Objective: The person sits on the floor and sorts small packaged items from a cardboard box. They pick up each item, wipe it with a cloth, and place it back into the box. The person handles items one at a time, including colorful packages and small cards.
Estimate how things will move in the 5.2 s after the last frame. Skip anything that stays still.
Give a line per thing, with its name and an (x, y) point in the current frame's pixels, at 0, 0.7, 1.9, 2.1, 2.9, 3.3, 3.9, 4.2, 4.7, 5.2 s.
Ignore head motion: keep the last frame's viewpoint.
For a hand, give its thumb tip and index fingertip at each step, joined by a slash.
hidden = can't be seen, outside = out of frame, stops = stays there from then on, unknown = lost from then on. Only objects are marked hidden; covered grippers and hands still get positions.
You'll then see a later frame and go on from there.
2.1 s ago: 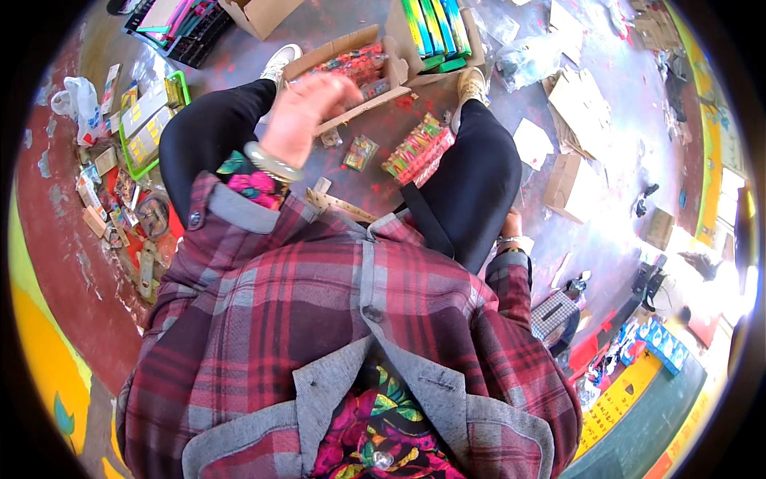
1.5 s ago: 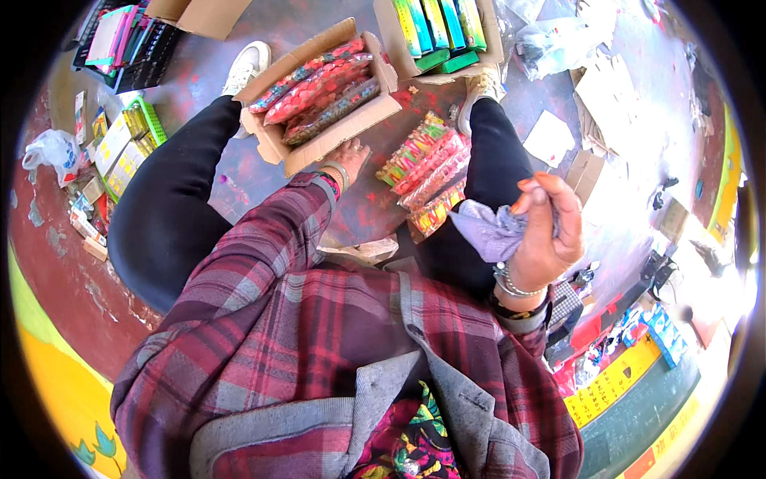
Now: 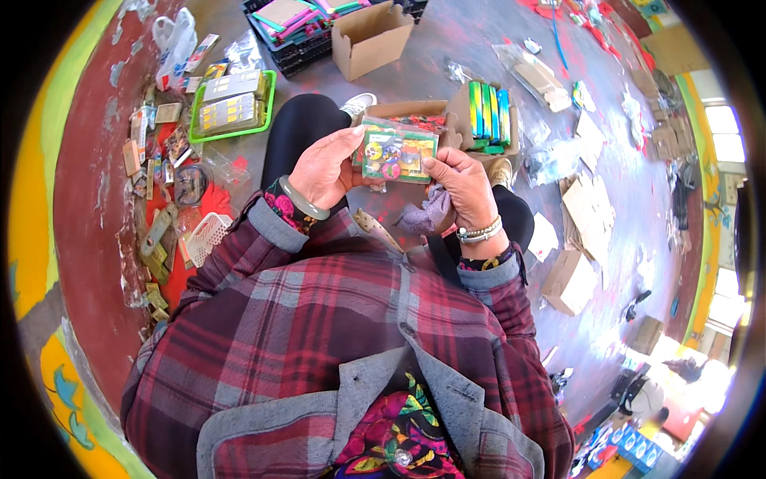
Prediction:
purple wiping cloth: (425, 214) (407, 193) (399, 194) (404, 191) (426, 178) (422, 185) (420, 196) (420, 182) (410, 197) (401, 211)
green-bordered yellow card packet: (399, 153) (376, 142) (379, 115) (383, 119) (427, 108) (427, 128) (420, 145) (426, 150) (398, 146) (381, 138)
green-bordered red card packet: hidden hidden hidden (355, 128) (342, 133) (337, 133) (332, 114) (338, 117) (372, 174) (363, 164)
left hand: (357, 127)/(381, 128) (324, 128)/(349, 117) (360, 143)/(363, 110) (362, 145)/(370, 115) (328, 132)/(331, 117) (322, 131)/(323, 118) (312, 118)/(317, 104) (319, 124)/(324, 109) (365, 153)/(391, 153) (365, 148)/(378, 137)
right hand: (428, 160)/(427, 166) (407, 139)/(404, 134) (384, 165)/(392, 117) (402, 154)/(399, 125) (462, 121)/(450, 120) (450, 125)/(441, 119) (433, 145)/(430, 133) (435, 158)/(440, 142) (405, 183)/(389, 173) (398, 152)/(394, 146)

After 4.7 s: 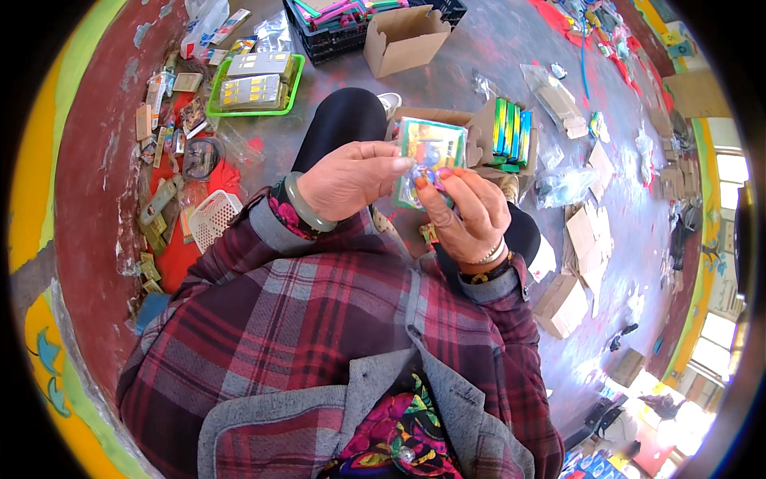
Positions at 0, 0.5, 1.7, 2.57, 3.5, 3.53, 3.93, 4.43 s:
purple wiping cloth: (436, 208) (424, 220) (416, 216) (422, 220) (422, 223) (422, 223) (430, 222) (430, 227)
green-bordered yellow card packet: (431, 156) (414, 144) (402, 137) (412, 145) (412, 149) (412, 149) (410, 155) (415, 157)
green-bordered red card packet: (405, 180) (394, 168) (420, 110) (431, 115) (427, 112) (426, 112) (433, 113) (430, 118)
left hand: (402, 158)/(426, 162) (400, 152)/(412, 143) (388, 133)/(406, 126) (410, 169)/(425, 149) (415, 176)/(424, 157) stops
right hand: (434, 193)/(424, 183) (431, 162)/(426, 155) (423, 167)/(416, 163) (441, 153)/(420, 150) (430, 160)/(406, 164) (429, 161)/(406, 165) (432, 168)/(412, 174) (431, 174)/(408, 179)

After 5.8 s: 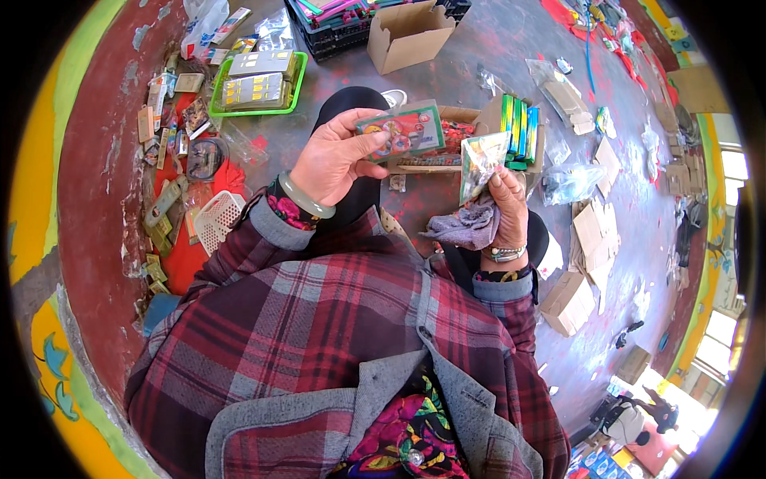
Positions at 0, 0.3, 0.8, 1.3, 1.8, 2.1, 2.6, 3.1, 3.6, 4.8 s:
purple wiping cloth: (464, 225) (474, 221) (477, 210) (458, 214) (440, 217) (445, 215) (468, 196) (448, 197) (429, 188) (349, 188)
green-bordered yellow card packet: (482, 164) (486, 158) (478, 145) (408, 154) (413, 151) (425, 148) (466, 131) (409, 157) (383, 142) (295, 134)
green-bordered red card packet: (402, 132) (401, 141) (412, 169) (394, 181) (408, 179) (417, 172) (404, 156) hidden hidden hidden
left hand: (378, 134)/(386, 116) (382, 145)/(392, 129) (394, 155)/(408, 149) (386, 160)/(409, 146) (385, 158)/(407, 145) (390, 157)/(408, 145) (379, 149)/(397, 135) (379, 144)/(400, 133) (357, 139)/(371, 130) (279, 128)/(297, 127)
right hand: (496, 175)/(484, 167) (503, 169)/(494, 160) (494, 183)/(499, 160) (429, 203)/(415, 167) (446, 186)/(438, 167) (460, 170)/(459, 154) (497, 150)/(493, 137) (440, 148)/(429, 142) (425, 135)/(419, 122) (327, 134)/(320, 147)

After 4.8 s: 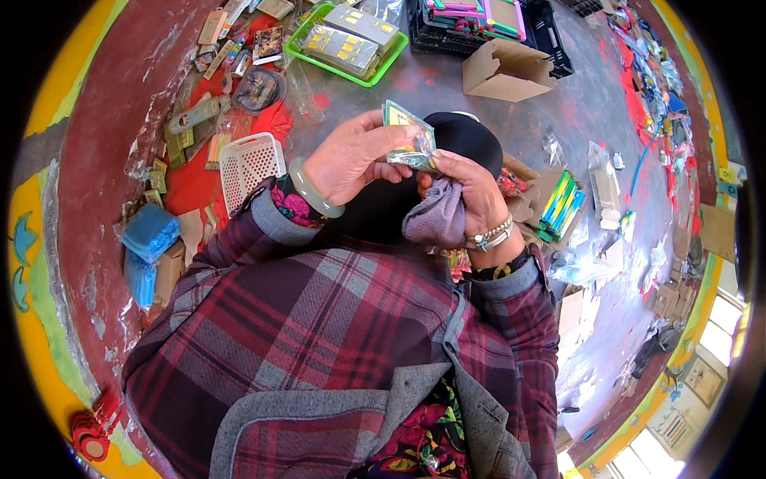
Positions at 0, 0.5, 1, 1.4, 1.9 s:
purple wiping cloth: (436, 216) (436, 228) (436, 224) (435, 225) (570, 311)
green-bordered yellow card packet: (409, 137) (358, 134) (281, 125) (256, 94) hidden
left hand: (409, 128)/(418, 133) (347, 135)/(354, 131) (279, 127)/(280, 124) (260, 116)/(266, 120) (350, 88)/(361, 84)
right hand: (438, 153)/(425, 162) (435, 166)/(420, 156) (430, 165)/(413, 164) (428, 169)/(411, 169) (601, 297)/(597, 285)

